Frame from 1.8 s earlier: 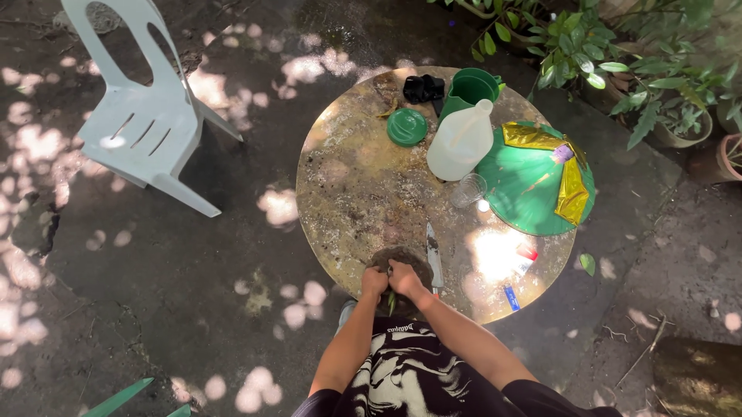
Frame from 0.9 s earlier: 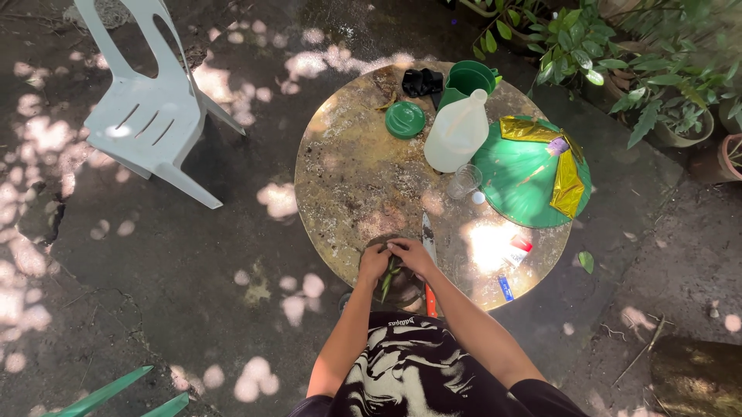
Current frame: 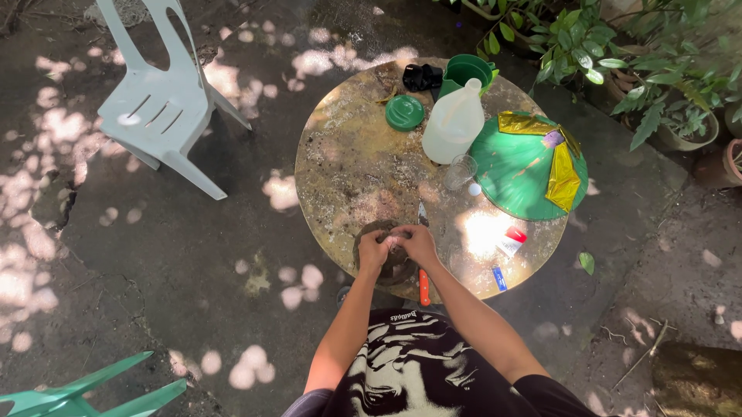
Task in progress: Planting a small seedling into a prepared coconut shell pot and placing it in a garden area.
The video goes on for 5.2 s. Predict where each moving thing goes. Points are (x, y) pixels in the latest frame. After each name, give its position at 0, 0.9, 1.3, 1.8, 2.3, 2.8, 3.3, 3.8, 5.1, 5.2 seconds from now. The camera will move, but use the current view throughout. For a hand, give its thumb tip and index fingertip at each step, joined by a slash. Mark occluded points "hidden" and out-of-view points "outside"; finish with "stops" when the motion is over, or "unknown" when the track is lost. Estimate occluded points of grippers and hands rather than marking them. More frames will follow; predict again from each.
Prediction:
left hand: (393, 237)/(381, 232) (386, 230)/(383, 235) (386, 244)/(377, 236) (382, 245)/(378, 242) (385, 246)/(382, 235) (394, 238)/(393, 246) (393, 243)/(393, 248) (393, 248)/(393, 249) (399, 241)/(396, 243) (399, 241)/(395, 243)
right hand: (393, 239)/(392, 231) (395, 237)/(398, 232) (384, 249)/(385, 237) (384, 253)/(385, 240) (389, 253)/(391, 240) (396, 242)/(397, 242) (397, 243)/(396, 246) (399, 244)/(399, 243) (401, 234)/(408, 244) (401, 235)/(407, 245)

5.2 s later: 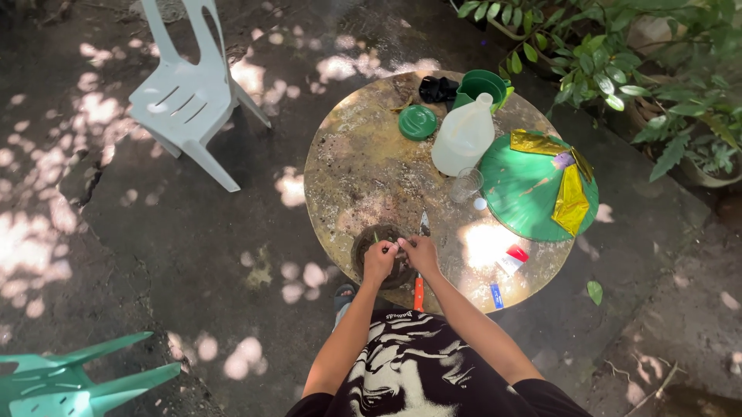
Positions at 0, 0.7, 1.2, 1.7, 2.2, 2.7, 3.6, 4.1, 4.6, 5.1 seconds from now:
left hand: (396, 245)/(393, 247) (393, 249)/(390, 249) (391, 249)/(389, 249) (391, 249)/(387, 250) (394, 249)/(390, 250) (394, 250)/(391, 251) (388, 248)/(389, 250) (396, 257)/(395, 256) (392, 280)/(389, 278) (394, 280)/(378, 269)
right hand: (399, 239)/(404, 250) (403, 251)/(398, 247) (398, 244)/(398, 243) (403, 255)/(399, 244) (401, 250)/(398, 250) (400, 245)/(401, 257) (394, 255)/(396, 252) (404, 252)/(402, 250) (424, 264)/(427, 267) (399, 277)/(398, 269)

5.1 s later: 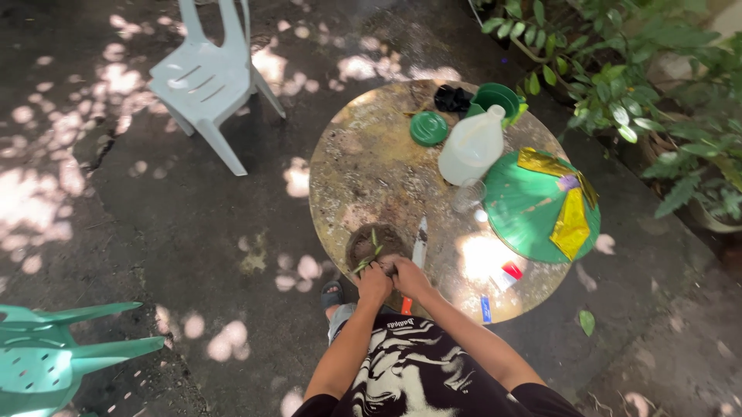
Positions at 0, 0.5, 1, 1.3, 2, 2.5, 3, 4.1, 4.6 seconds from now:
left hand: (389, 276)/(374, 264) (384, 275)/(372, 264) (382, 271)/(374, 268) (385, 270)/(377, 270) (382, 266)/(374, 268) (383, 265)/(377, 264) (385, 261)/(378, 256) (392, 245)/(387, 252) (394, 243)/(391, 255)
right hand: (395, 274)/(394, 266) (390, 279)/(397, 248) (394, 276)/(393, 249) (394, 272)/(393, 257) (383, 268)/(384, 265) (387, 264)/(383, 259) (385, 262)/(381, 251) (397, 247)/(395, 240) (398, 244)/(401, 250)

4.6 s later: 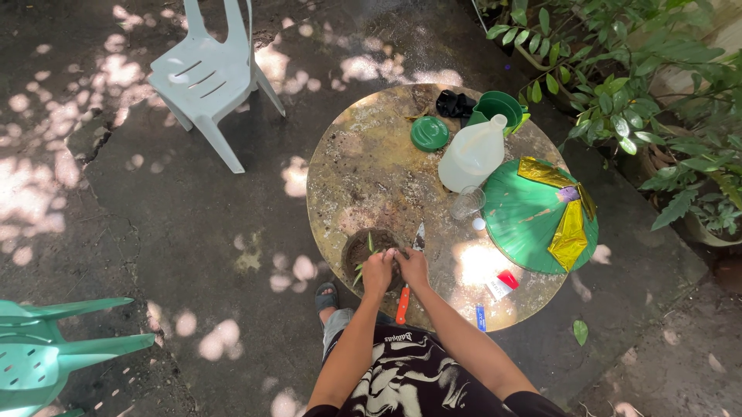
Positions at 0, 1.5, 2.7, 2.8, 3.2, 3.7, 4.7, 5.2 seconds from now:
left hand: (391, 249)/(388, 261) (361, 252)/(368, 252) (356, 237)/(358, 231) (359, 234)/(360, 231) (369, 234)/(363, 246) (378, 242)/(369, 250) (381, 248)/(378, 243) (381, 245)/(377, 236)
right hand: (395, 249)/(397, 256) (396, 247)/(390, 242) (398, 253)/(397, 244) (400, 252)/(401, 244) (392, 248)/(395, 250) (391, 248)/(394, 257) (385, 248)/(384, 242) (383, 245)/(382, 236)

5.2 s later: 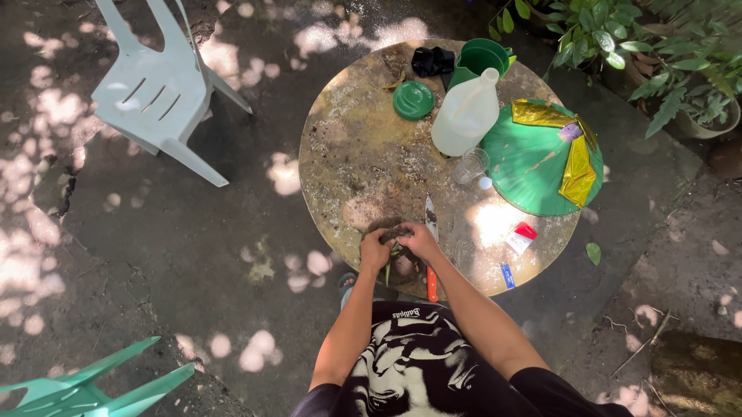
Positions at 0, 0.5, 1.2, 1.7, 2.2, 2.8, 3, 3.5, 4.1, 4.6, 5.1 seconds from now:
left hand: (395, 239)/(389, 230) (392, 242)/(388, 230) (387, 243)/(386, 235) (378, 249)/(380, 237) (375, 250)/(371, 234) (372, 257)/(371, 252) (373, 253)/(369, 243) (391, 251)/(388, 220) (380, 255)/(380, 250) (375, 256)/(372, 231) (369, 257)/(356, 236)
right hand: (397, 239)/(394, 230) (404, 241)/(403, 231) (424, 239)/(412, 228) (413, 243)/(407, 231) (412, 250)/(404, 234) (403, 264)/(401, 250) (405, 258)/(407, 242) (398, 252)/(400, 223) (404, 255)/(401, 252) (410, 270)/(424, 241) (409, 260)/(421, 230)

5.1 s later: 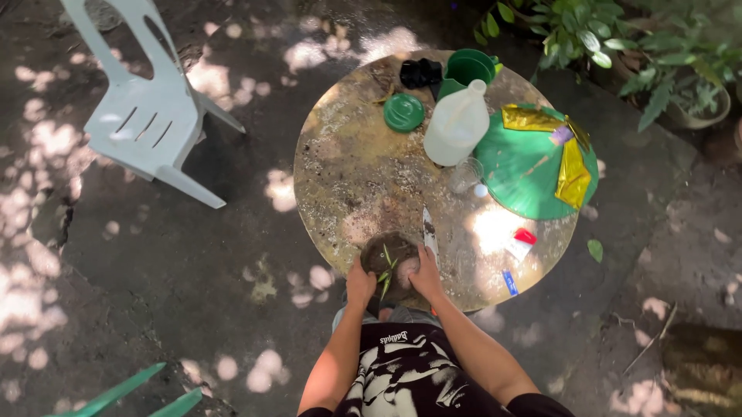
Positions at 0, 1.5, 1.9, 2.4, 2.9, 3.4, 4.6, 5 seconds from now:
coconut shell pot with soil and seedling: (391, 266) (246, 221) (190, 182) (174, 78) (170, 2) outside outside outside
left hand: (370, 272)/(355, 251) (236, 231)/(207, 207) (189, 193)/(157, 174) (170, 86)/(141, 71) (163, 4)/outside outside outside outside
right hand: (411, 272)/(421, 241) (274, 216)/(284, 189) (212, 178)/(220, 154) (194, 81)/(206, 60) (197, 12)/outside outside outside outside

